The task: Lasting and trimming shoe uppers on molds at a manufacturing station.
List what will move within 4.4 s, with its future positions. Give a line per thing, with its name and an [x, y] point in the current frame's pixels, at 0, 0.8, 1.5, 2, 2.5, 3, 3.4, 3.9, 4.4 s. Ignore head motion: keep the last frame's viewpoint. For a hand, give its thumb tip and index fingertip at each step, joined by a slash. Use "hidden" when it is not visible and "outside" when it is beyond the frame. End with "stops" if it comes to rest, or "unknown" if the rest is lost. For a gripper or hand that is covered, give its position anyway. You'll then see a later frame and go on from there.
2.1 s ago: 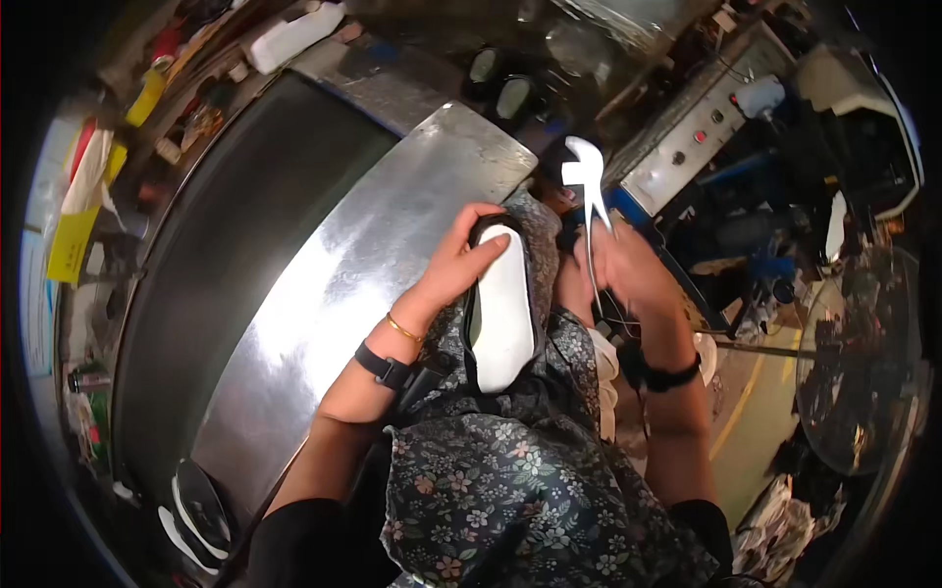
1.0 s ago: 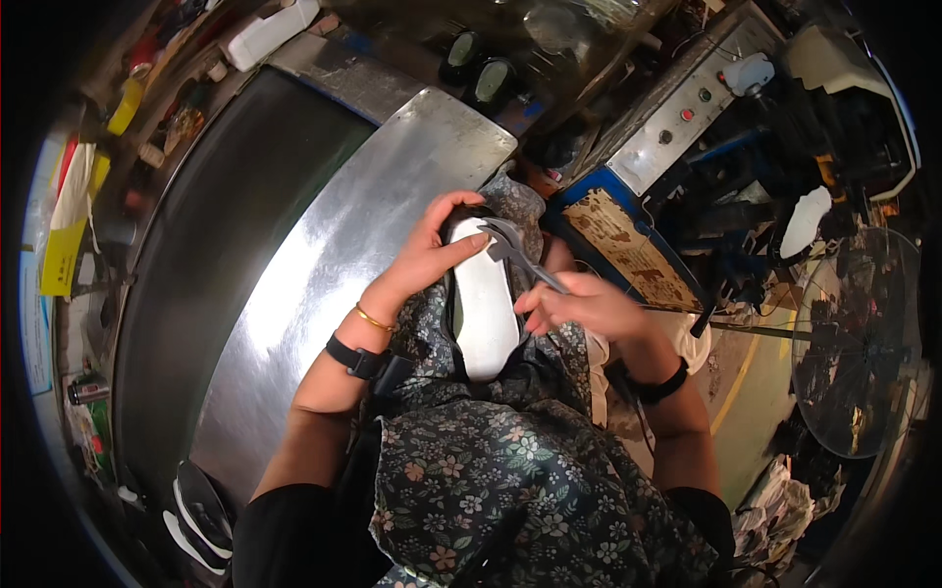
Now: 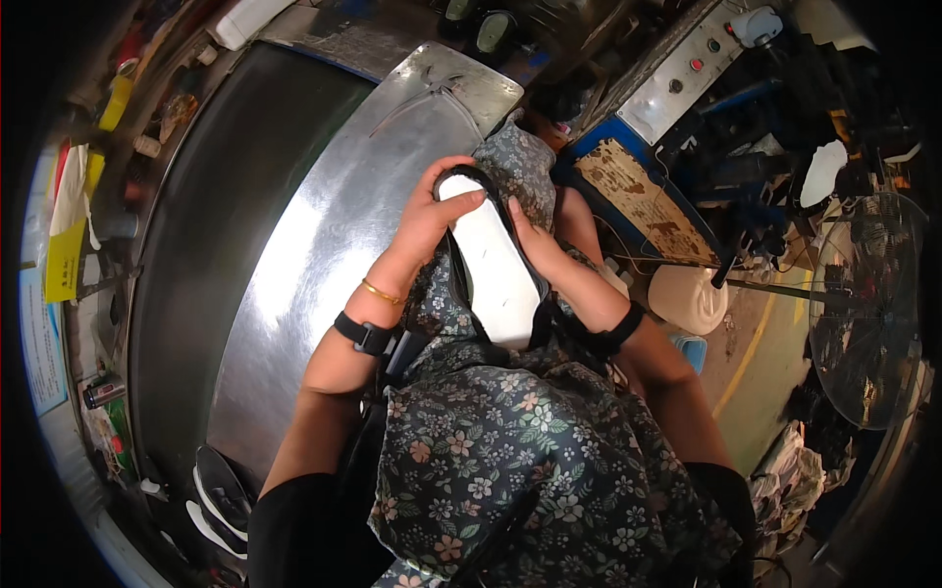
black loafer on green last: [490, 262] [494, 259] [489, 250] [475, 249] [454, 208] [367, 202] [373, 210] [373, 210] [370, 180]
black loafer on green last: [823, 175] [823, 175] [823, 175] [823, 175] [823, 175] [830, 167] [765, 183] [576, 321] [471, 87]
left hand: [481, 200]/[474, 165] [496, 192]/[487, 161] [448, 172]/[461, 162] [457, 224]/[449, 202] [453, 268]/[441, 232] [389, 287]/[374, 238] [530, 188]/[530, 168] [566, 273]/[558, 262] [395, 216]/[342, 186]
right hand: [515, 196]/[492, 215] [524, 258]/[523, 255] [510, 225]/[501, 206] [494, 232]/[501, 209] [507, 199]/[485, 170] [796, 171]/[823, 158] [704, 270]/[786, 224] [627, 303]/[595, 271] [530, 84]/[508, 79]

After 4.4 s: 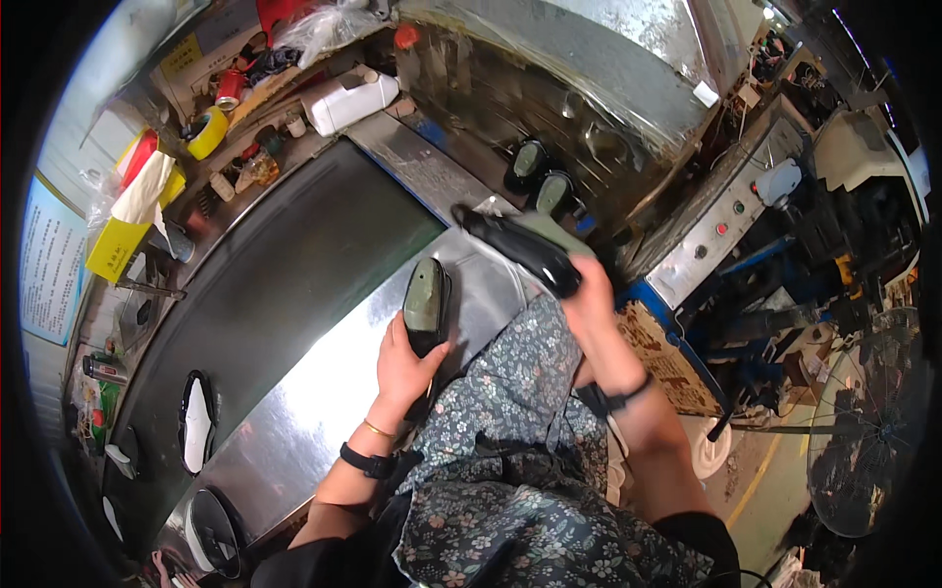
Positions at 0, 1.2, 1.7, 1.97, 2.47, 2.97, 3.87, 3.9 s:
black loafer on green last: [427, 312] [842, 341] [830, 330] [831, 333] [836, 291] [800, 277] stops
black loafer on green last: [524, 245] [471, 130] [471, 130] [471, 130] [471, 130] [471, 130] [484, 134] [486, 134]
left hand: [441, 347]/[401, 309] [485, 397]/[491, 383] [490, 402]/[497, 388] [486, 395]/[491, 381] [471, 307]/[474, 298] [491, 236]/[493, 231] stops
right hand: [574, 256]/[557, 246] [820, 354]/[849, 332] [799, 340]/[830, 321] [796, 345]/[826, 328] [814, 308]/[836, 285] [474, 180]/[501, 165] [465, 149]/[482, 132] [467, 148]/[483, 132]

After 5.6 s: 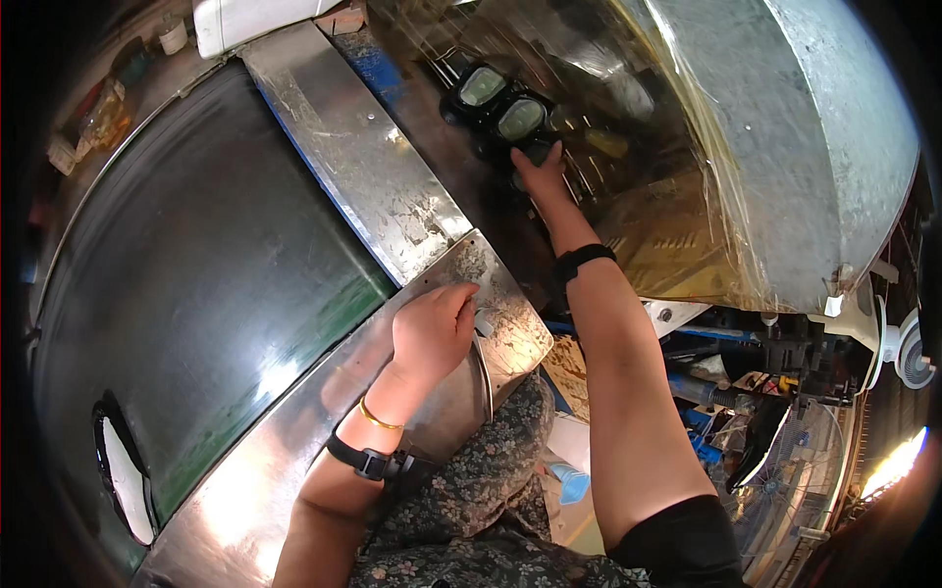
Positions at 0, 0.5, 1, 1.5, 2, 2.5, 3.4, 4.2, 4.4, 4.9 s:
black loafer on green last: [760, 444] [760, 444] [765, 458] outside [557, 577] [593, 297] [625, 346] stops
black shoe on green last: [536, 156] [567, 210] stops
black strapped shoe with white insole: [125, 470] [125, 470] [125, 470] [125, 470] [125, 470] [125, 470] [186, 520] [519, 545] [512, 543] [511, 529]
left hand: [471, 304]/[475, 293] [446, 286]/[446, 267] [485, 428]/[488, 417] [508, 538]/[532, 505] [534, 570]/[552, 539] [291, 535]/[281, 518] unknown
right hand: [513, 152]/[554, 143] [698, 433]/[709, 421] [724, 459]/[756, 463] outside/[573, 535] [583, 540]/[560, 516] [558, 295]/[570, 272] [533, 529]/[539, 498] [560, 522]/[562, 497] [552, 518]/[557, 490] [551, 500]/[546, 468]

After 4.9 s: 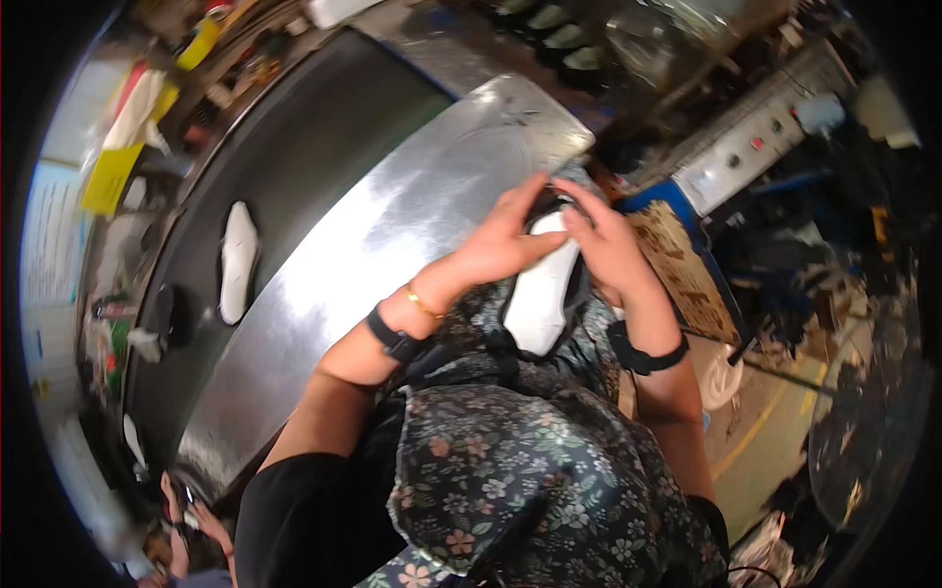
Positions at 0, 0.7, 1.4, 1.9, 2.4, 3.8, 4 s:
black strapped shoe with white insole: [543, 282] [539, 265] [538, 286] [547, 295] [535, 285] [531, 287] [530, 296]
left hand: [561, 236]/[549, 178] [551, 200]/[554, 164] [548, 229]/[552, 195] [552, 238]/[555, 203] [555, 226]/[552, 199] [548, 230]/[551, 199] [541, 233]/[544, 204]
right hand: [566, 214]/[559, 185] [576, 277]/[573, 260] [573, 316]/[569, 290] [587, 327]/[568, 300] [551, 258]/[565, 256] [553, 308]/[562, 300] [553, 306]/[554, 289]

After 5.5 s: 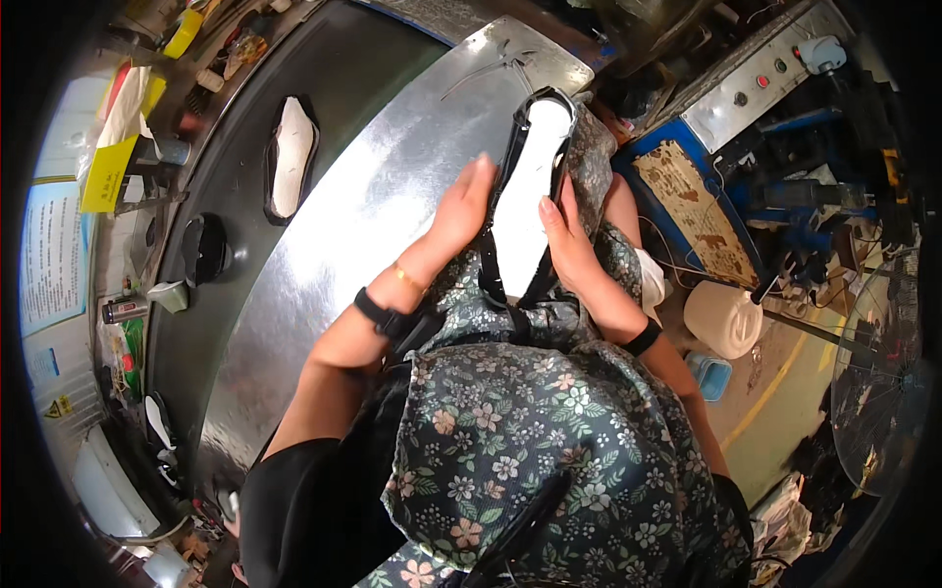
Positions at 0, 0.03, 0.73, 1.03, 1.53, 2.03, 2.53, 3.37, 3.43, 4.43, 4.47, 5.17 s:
black strapped shoe with white insole: [528, 198] [528, 199] [676, 179] [910, 238] [901, 240] [900, 227] [887, 195] [898, 190] stops
black strapped shoe with white insole: [291, 157] [291, 157] [291, 157] [291, 157] [291, 157] [291, 157] [291, 157] [315, 59] [307, 48] [544, 214] [544, 214] [556, 205]
left hand: [483, 168]/[494, 192] [495, 160]/[500, 178] [525, 101]/[551, 106] [537, 197]/[548, 191] [493, 209]/[499, 204] outside [455, 321]/[545, 271] [313, 54]/[281, 54] [308, 48]/[269, 47] [540, 178]/[531, 128] [536, 176]/[531, 127] [566, 173]/[526, 106]
right hand: [543, 201]/[557, 169] [542, 202]/[559, 169] [585, 250]/[603, 185] [815, 269]/[833, 238] [874, 229]/[887, 225] [844, 212]/[876, 211] [868, 198]/[886, 193] [581, 196]/[581, 181] [539, 176]/[542, 142] [551, 164]/[559, 144] [551, 164]/[558, 142] [552, 154]/[548, 123]

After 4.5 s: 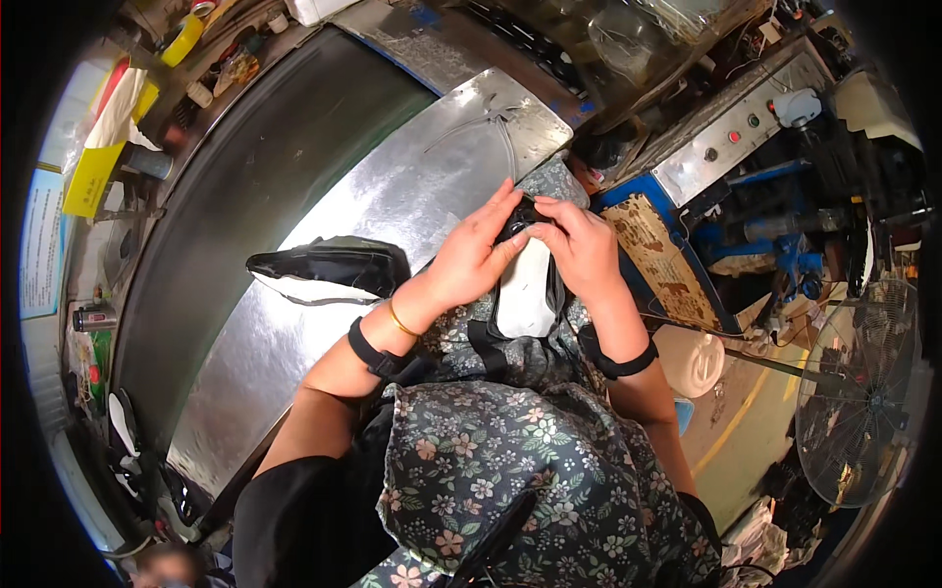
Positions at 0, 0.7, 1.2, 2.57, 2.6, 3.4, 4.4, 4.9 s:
metal lasting pliers: [493, 123] [493, 123] [493, 123] [493, 123] [493, 123] [493, 123] [570, 217] [575, 322]
black strapped shoe with white insole: [525, 276] [535, 266] [538, 273] [527, 284] [529, 283] [519, 265] [523, 331] [526, 340]
left hand: [521, 241]/[519, 193] [546, 237]/[513, 168] [546, 229]/[535, 181] [543, 228]/[536, 199] [544, 225]/[537, 197] [519, 306]/[500, 239] [509, 349]/[509, 305] [518, 348]/[520, 313]
right hand: [535, 229]/[543, 208] [536, 218]/[532, 187] [545, 216]/[544, 189] [549, 289]/[555, 266] [549, 286]/[556, 260] [537, 248]/[552, 228] [592, 224]/[587, 247] [590, 361]/[582, 364]

